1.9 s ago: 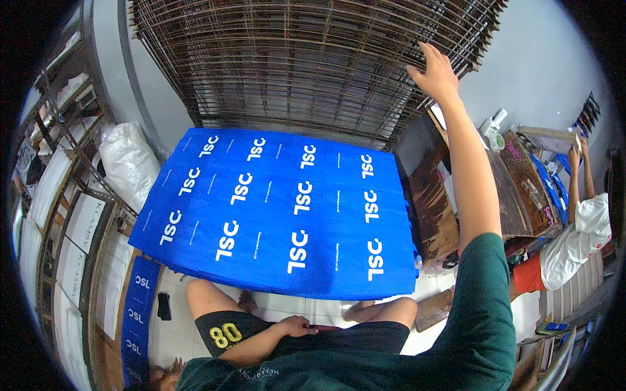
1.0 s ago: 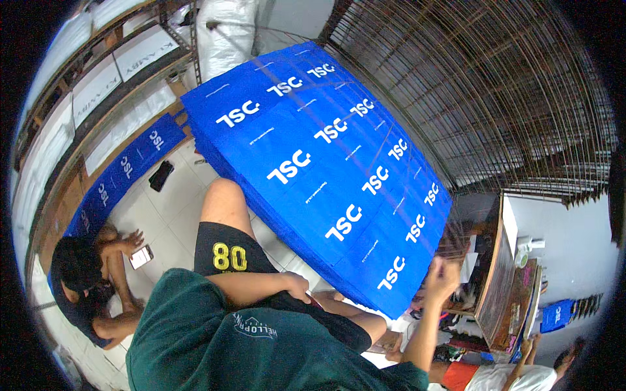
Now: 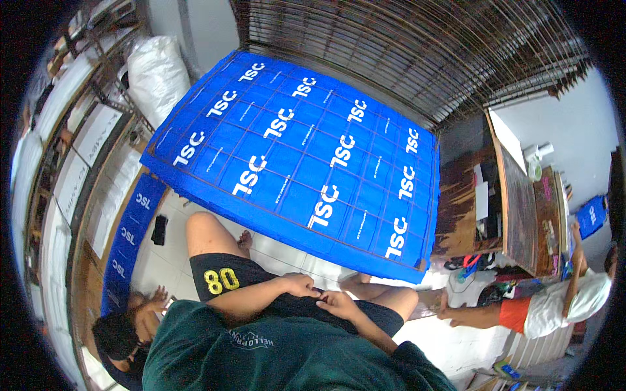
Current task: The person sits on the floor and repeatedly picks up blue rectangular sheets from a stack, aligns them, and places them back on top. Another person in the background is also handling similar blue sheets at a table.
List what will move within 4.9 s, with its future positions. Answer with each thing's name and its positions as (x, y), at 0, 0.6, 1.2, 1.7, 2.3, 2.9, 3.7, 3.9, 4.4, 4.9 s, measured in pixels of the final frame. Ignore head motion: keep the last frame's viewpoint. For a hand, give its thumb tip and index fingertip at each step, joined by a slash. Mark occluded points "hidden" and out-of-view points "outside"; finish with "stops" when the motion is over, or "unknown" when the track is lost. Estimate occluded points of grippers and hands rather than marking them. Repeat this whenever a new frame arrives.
blue printed bag sheet: hidden hidden hidden hidden hidden hidden (527, 216) (528, 214) (514, 225) (426, 188)
left hand: (318, 297)/(305, 291) (313, 291)/(300, 289) (306, 290)/(293, 288) (306, 289)/(293, 287) (306, 290)/(293, 287) (305, 289)/(291, 286) (300, 291)/(287, 287) (313, 294)/(299, 290) (387, 243)/(415, 270) (371, 185)/(369, 171)
right hand: (320, 298)/(322, 293) (312, 287)/(312, 284) (306, 286)/(310, 282) (305, 286)/(309, 281) (308, 289)/(311, 281) (494, 261)/(495, 254) (528, 241)/(524, 237) (527, 241)/(526, 238) (538, 253)/(540, 242) (477, 206)/(477, 190)

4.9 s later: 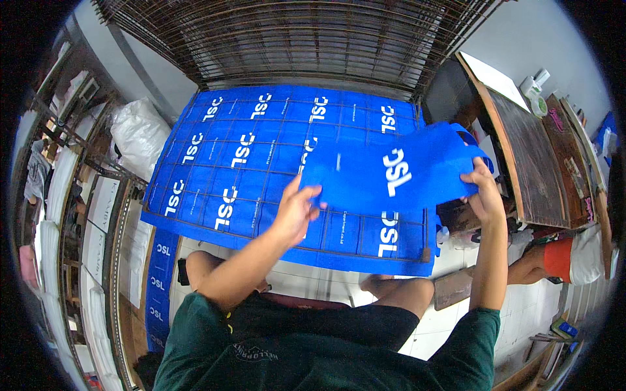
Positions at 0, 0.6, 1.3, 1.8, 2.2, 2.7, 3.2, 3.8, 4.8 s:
blue printed bag sheet: (391, 171) (380, 118) stops
metal wire drying rack: (313, 31) (313, 31) (313, 31) (313, 31) (313, 31) outside (272, 105) (285, 159) (312, 162)
left hand: (319, 189)/(319, 174) (249, 269)/(243, 250) (229, 300)/(219, 290) (229, 302)/(219, 291) (228, 302)/(217, 289) (229, 298)/(223, 287) (228, 307)/(223, 293) (228, 295)/(224, 288) (261, 255)/(264, 241)
right hand: (464, 173)/(461, 152) (429, 138)/(434, 130) (428, 144)/(436, 140) (429, 138)/(439, 139) (425, 18)/(441, 4) outside (400, 143)/(427, 144) (345, 258)/(364, 252) outside

